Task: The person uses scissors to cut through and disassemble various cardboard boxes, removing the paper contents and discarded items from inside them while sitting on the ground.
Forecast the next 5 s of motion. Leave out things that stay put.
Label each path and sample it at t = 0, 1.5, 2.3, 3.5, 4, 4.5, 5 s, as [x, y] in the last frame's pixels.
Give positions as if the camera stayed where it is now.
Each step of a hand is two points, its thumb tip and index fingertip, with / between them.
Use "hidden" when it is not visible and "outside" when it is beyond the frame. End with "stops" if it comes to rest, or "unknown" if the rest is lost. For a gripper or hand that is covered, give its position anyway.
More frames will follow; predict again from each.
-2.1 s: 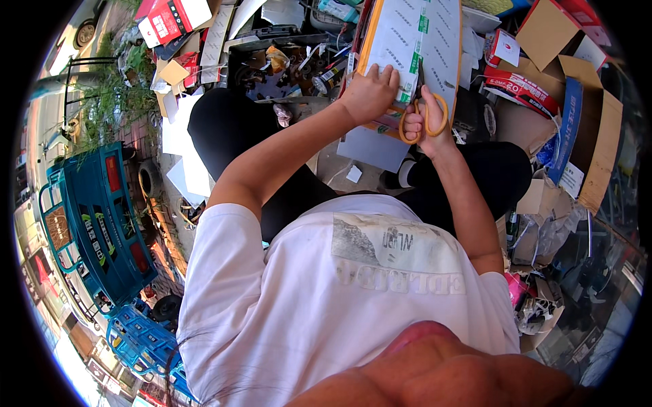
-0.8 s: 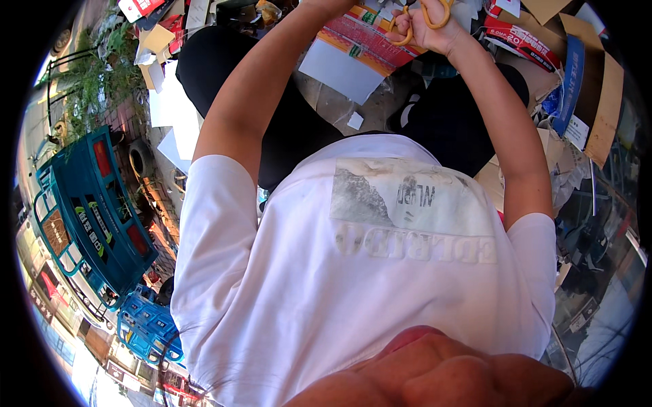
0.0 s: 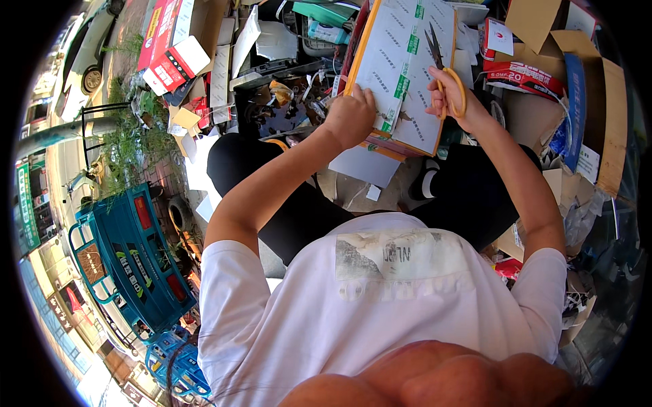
orange-handled scissors: [443, 77] [430, 121] [428, 111] [432, 114] [429, 115] [426, 113] [428, 122]
left hand: [364, 117]/[364, 90] [366, 110]/[378, 87] [378, 123]/[392, 99] [378, 109]/[388, 92] [378, 114]/[392, 91] [381, 111]/[390, 91] [383, 101]/[385, 88]
right hand: [435, 66]/[435, 88] [426, 108]/[423, 143] [427, 96]/[418, 127] [432, 91]/[424, 122] [428, 97]/[423, 129] [425, 92]/[420, 124] [428, 102]/[422, 135]

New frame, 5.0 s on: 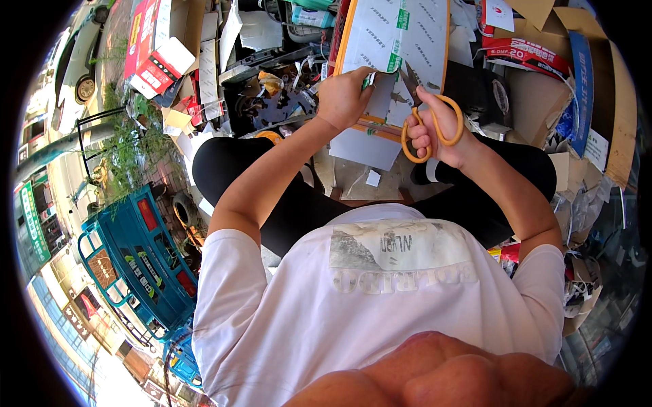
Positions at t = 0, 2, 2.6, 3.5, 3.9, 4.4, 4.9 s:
orange-handled scissors: [421, 108] [416, 112] [419, 94] [426, 78] stops
white cardboard box with orange edges and green tape: [393, 55] [394, 52] [397, 48] [402, 53] [399, 54] [397, 54] [409, 53]
left hand: [371, 86]/[373, 72] [366, 64]/[363, 62] [383, 76]/[381, 71] [398, 102]/[400, 89] [399, 113]/[403, 95] [376, 106]/[383, 85] [346, 80]/[349, 63]
right hand: [420, 85]/[415, 122] [416, 90]/[408, 132] [417, 70]/[410, 107] [417, 62]/[421, 91] [418, 57]/[417, 92] [430, 53]/[424, 88] [438, 52]/[410, 95]

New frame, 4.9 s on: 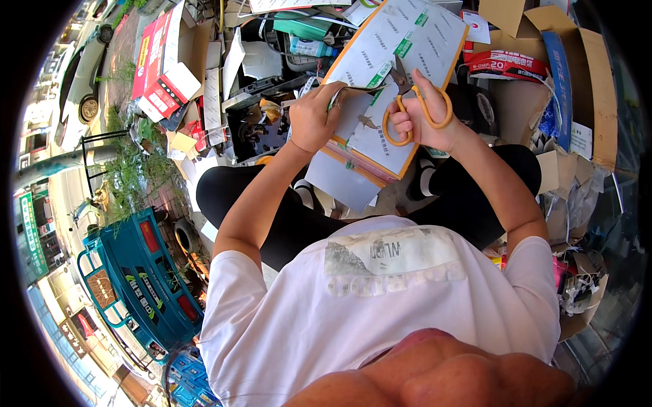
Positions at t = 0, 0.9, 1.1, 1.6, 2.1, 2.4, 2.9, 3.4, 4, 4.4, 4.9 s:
orange-handled scissors: [409, 97] [411, 73] [408, 75] [391, 82] [391, 121] [449, 56] [414, 80] [415, 82] [422, 97] [430, 92] [426, 79]
white cardboard box with orange edges and green tape: [392, 73] [394, 79] [390, 61] [377, 53] [344, 58] [321, 71] [354, 55] [339, 49] [316, 63] [323, 69] [325, 71]
left hand: [339, 101]/[341, 86] [331, 62]/[319, 68] [353, 58]/[345, 59] [300, 31]/[297, 39] [243, 5]/[238, 11] outside outside [366, 101]/[342, 64] [340, 118]/[326, 80] [338, 117]/[325, 85] [337, 117]/[327, 86]
right hand: [415, 69]/[395, 110] [414, 53]/[393, 78] [412, 52]/[393, 78] [399, 61]/[377, 100] [394, 109]/[390, 141] [429, 63]/[433, 68] [406, 75]/[419, 74] [399, 81]/[405, 84] [417, 106]/[429, 91] [425, 100]/[430, 74] [427, 89]/[425, 65]

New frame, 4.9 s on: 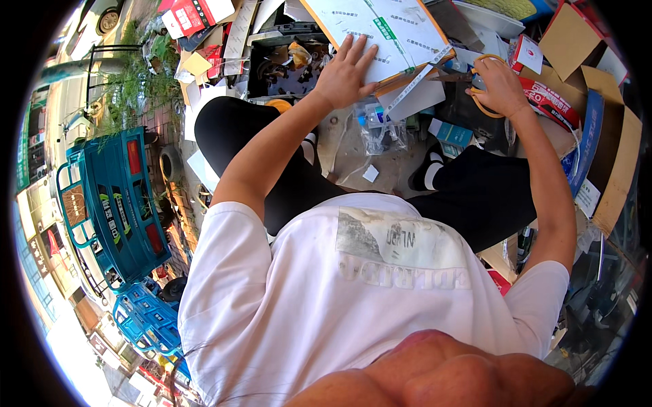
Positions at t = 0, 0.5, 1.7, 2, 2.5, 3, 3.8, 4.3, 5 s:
orange-handled scissors: [474, 79] [461, 78] [463, 83] [466, 82] [459, 64] [452, 88] [403, 115] [403, 108] [396, 105]
white cardboard box with orange edges and green tape: [379, 33] [377, 33] [382, 37] [383, 38] [381, 37] [379, 36] [388, 34] [383, 22] [376, 7]
right hand: [471, 89]/[478, 67] [458, 89]/[471, 74] [462, 93]/[473, 75] [466, 88]/[474, 71] [460, 75]/[461, 53] [444, 93]/[461, 95] [409, 104]/[391, 124] [409, 97]/[389, 115] [405, 94]/[384, 110]

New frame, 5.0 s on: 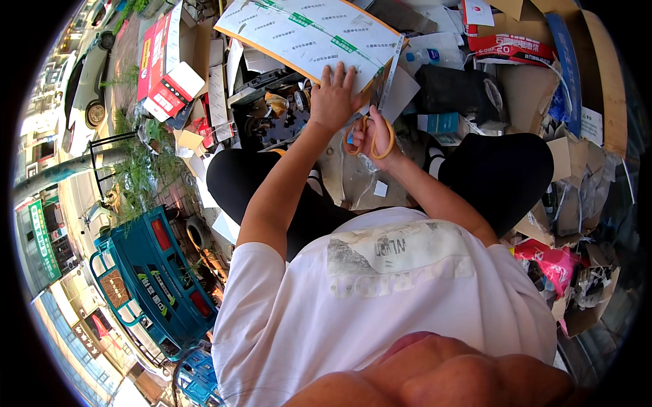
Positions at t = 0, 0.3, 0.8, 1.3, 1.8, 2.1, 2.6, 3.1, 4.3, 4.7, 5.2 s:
orange-handled scissors: [370, 120] [366, 121] [362, 118] [372, 109] [376, 108] [375, 111] [377, 106] [374, 116] [384, 107] [380, 98] [379, 105]
white cardboard box with orange edges and green tape: [316, 37] [318, 36] [314, 34] [318, 34] [317, 34] [315, 35] [316, 31] [312, 35] [309, 36] [309, 35] [302, 36]
left hand: [357, 95]/[351, 68] [356, 94]/[351, 68] [362, 95]/[357, 70] [360, 93]/[357, 70] [357, 92]/[356, 71] [355, 94]/[356, 72] [351, 90]/[356, 71] [345, 92]/[346, 71] [345, 91]/[345, 72] [345, 93]/[344, 70] [348, 82]/[331, 58]
right hand: [374, 106]/[361, 129] [370, 106]/[357, 128] [367, 104]/[352, 122] [375, 97]/[363, 118] [378, 96]/[369, 119] [379, 99]/[368, 123] [381, 92]/[370, 116] [379, 101]/[368, 128] [378, 98]/[379, 121] [377, 92]/[376, 116] [370, 104]/[375, 123]

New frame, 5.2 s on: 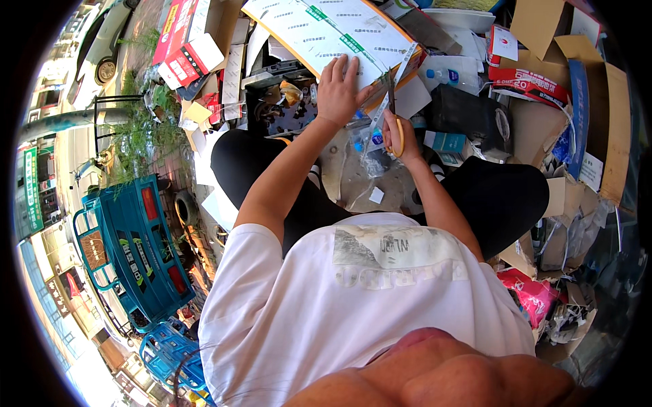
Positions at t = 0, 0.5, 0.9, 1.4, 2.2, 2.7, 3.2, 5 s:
orange-handled scissors: [393, 114] [396, 126] [396, 117] [409, 99] [391, 73] [389, 68] [385, 69] [442, 23]
white cardboard box with orange edges and green tape: [334, 33] [334, 36] [325, 34] [322, 32] [320, 30] [322, 33] [320, 37] [346, 34]
left hand: [368, 86]/[357, 60] [364, 87]/[352, 81] [358, 88]/[348, 84] [355, 86]/[347, 83] [354, 84]/[344, 58] [345, 76]/[335, 55] [343, 71]/[334, 60] [319, 83]/[316, 68]
right hand: [385, 111]/[386, 131] [384, 127]/[388, 140] [386, 118]/[393, 136] [387, 102]/[399, 108] [368, 69]/[379, 68] [365, 69]/[379, 67] [365, 72]/[381, 68] [440, 33]/[446, 29]

